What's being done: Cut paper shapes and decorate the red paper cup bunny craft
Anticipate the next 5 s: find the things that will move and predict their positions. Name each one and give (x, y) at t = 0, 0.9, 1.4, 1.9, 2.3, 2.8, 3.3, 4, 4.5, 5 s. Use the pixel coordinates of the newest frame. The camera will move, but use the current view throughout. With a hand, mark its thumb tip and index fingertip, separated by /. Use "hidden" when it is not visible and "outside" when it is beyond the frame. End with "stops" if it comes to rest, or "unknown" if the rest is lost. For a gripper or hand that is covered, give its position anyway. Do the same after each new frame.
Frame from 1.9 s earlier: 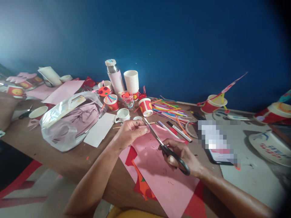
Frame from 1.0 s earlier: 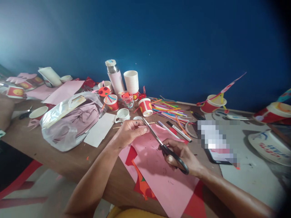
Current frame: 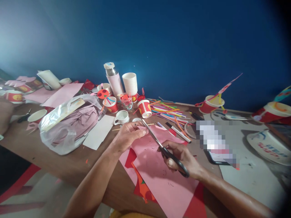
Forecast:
black-handled scissors: (164, 150) (162, 151) (162, 151) (162, 151) (162, 151) (162, 150) (162, 150) (180, 139) (181, 142) (176, 141)
small pink paper cutout: (145, 128) (143, 131) (143, 130) (142, 130) (142, 130) (142, 130) (141, 130) (150, 138) (169, 156) (165, 152)
left hand: (148, 131)/(148, 133) (146, 135)/(148, 132) (147, 135)/(146, 134) (145, 135)/(148, 132) (145, 136)/(147, 132) (145, 134)/(146, 131) (144, 134)/(146, 131) (153, 140)/(153, 143) (171, 157)/(170, 161) (168, 152)/(165, 154)
right hand: (166, 163)/(161, 154) (164, 166)/(160, 156) (164, 165)/(161, 157) (163, 165)/(160, 155) (163, 165)/(161, 156) (163, 164)/(160, 155) (162, 164)/(160, 155) (169, 157)/(172, 141) (173, 162)/(176, 142) (167, 156)/(172, 140)

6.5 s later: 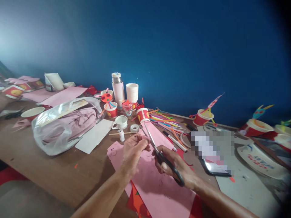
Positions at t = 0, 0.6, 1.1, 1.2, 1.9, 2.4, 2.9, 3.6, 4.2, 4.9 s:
black-handled scissors: (158, 154) (158, 155) (158, 155) (158, 155) (158, 155) (159, 154) (160, 153) (167, 142) (164, 142) (157, 152)
small pink paper cutout: (146, 139) (146, 140) (147, 140) (147, 140) (147, 140) (147, 140) (147, 140) (159, 151) (156, 144) (148, 139)
left hand: (149, 140)/(147, 142) (148, 140)/(147, 143) (149, 140)/(148, 143) (149, 140)/(148, 143) (149, 141)/(148, 143) (149, 141)/(148, 143) (149, 140)/(148, 144) (164, 152)/(158, 154) (158, 144)/(155, 148) (152, 141)/(149, 142)
right hand: (160, 166)/(156, 160) (157, 166)/(156, 160) (159, 166)/(156, 161) (160, 167)/(156, 161) (160, 166)/(156, 160) (160, 165)/(157, 160) (159, 161)/(157, 158) (162, 155)/(164, 142) (160, 154)/(160, 144) (157, 162)/(155, 157)

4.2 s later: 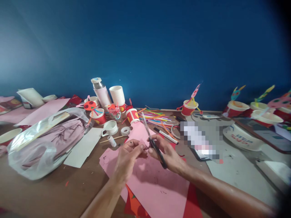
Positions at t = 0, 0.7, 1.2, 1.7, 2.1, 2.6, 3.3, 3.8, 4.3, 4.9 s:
black-handled scissors: (151, 140) (146, 152) (146, 152) (148, 152) stops
small pink paper cutout: (143, 145) (134, 142) stops
left hand: (145, 145)/(143, 148) (138, 143)/(136, 144) (139, 144)/(137, 146) stops
right hand: (148, 154)/(148, 143) (146, 163)/(145, 157) (147, 163)/(145, 157) (148, 164)/(147, 158) (149, 165)/(148, 157) stops

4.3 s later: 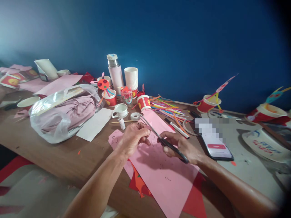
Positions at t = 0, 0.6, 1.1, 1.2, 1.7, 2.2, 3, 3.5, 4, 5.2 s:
left hand: (151, 132)/(148, 132) (152, 131)/(149, 132) (153, 128)/(151, 132) (153, 128)/(150, 131) (151, 129)/(148, 132) (149, 129)/(148, 131) (148, 130)/(148, 131) stops

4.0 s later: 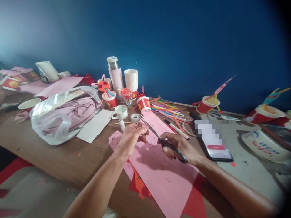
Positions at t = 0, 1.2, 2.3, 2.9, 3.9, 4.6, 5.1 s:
black-handled scissors: (161, 140) (161, 141) (161, 141) (161, 141) (166, 131) (170, 129) (174, 141)
small pink paper cutout: (146, 127) (146, 128) (146, 128) (147, 128) (145, 126) (148, 126) (125, 113)
left hand: (147, 129)/(148, 131) (147, 130)/(148, 131) (147, 130)/(148, 131) (148, 130)/(148, 133) (148, 126)/(148, 130) (151, 127)/(148, 128) (127, 112)/(122, 112)
right hand: (160, 152)/(161, 145) (160, 151)/(160, 146) (161, 151)/(159, 146) (160, 151)/(160, 146) (164, 136)/(163, 138) (174, 136)/(170, 128) (178, 147)/(176, 142)

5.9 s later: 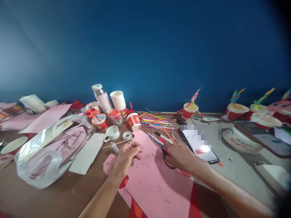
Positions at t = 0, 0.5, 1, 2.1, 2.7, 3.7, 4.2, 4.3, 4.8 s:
black-handled scissors: (163, 147) (164, 147) (147, 182) (140, 190) stops
small pink paper cutout: (139, 147) (131, 144) hidden hidden hidden hidden hidden hidden hidden
large pink paper sheet: (157, 179) (157, 179) (157, 179) (155, 176) (152, 182) (152, 180) (142, 156) stops
clear pen with black grip: hidden hidden hidden hidden (135, 148) (136, 150) (156, 136) (165, 139) (167, 152)
left hand: (141, 147)/(140, 147) (132, 143)/(129, 144) (114, 141)/(112, 143) (125, 143)/(123, 144) (112, 141)/(111, 142) (129, 144)/(127, 146) (157, 178)/(160, 185) (153, 168)/(157, 166) (148, 163)/(153, 156)
right hand: (170, 153)/(168, 151) (171, 152)/(169, 150) (161, 191)/(156, 184) (152, 147)/(153, 137) (153, 174)/(149, 173) (145, 148)/(143, 148) (154, 142)/(151, 141) (158, 143)/(154, 144) (166, 146)/(155, 154)

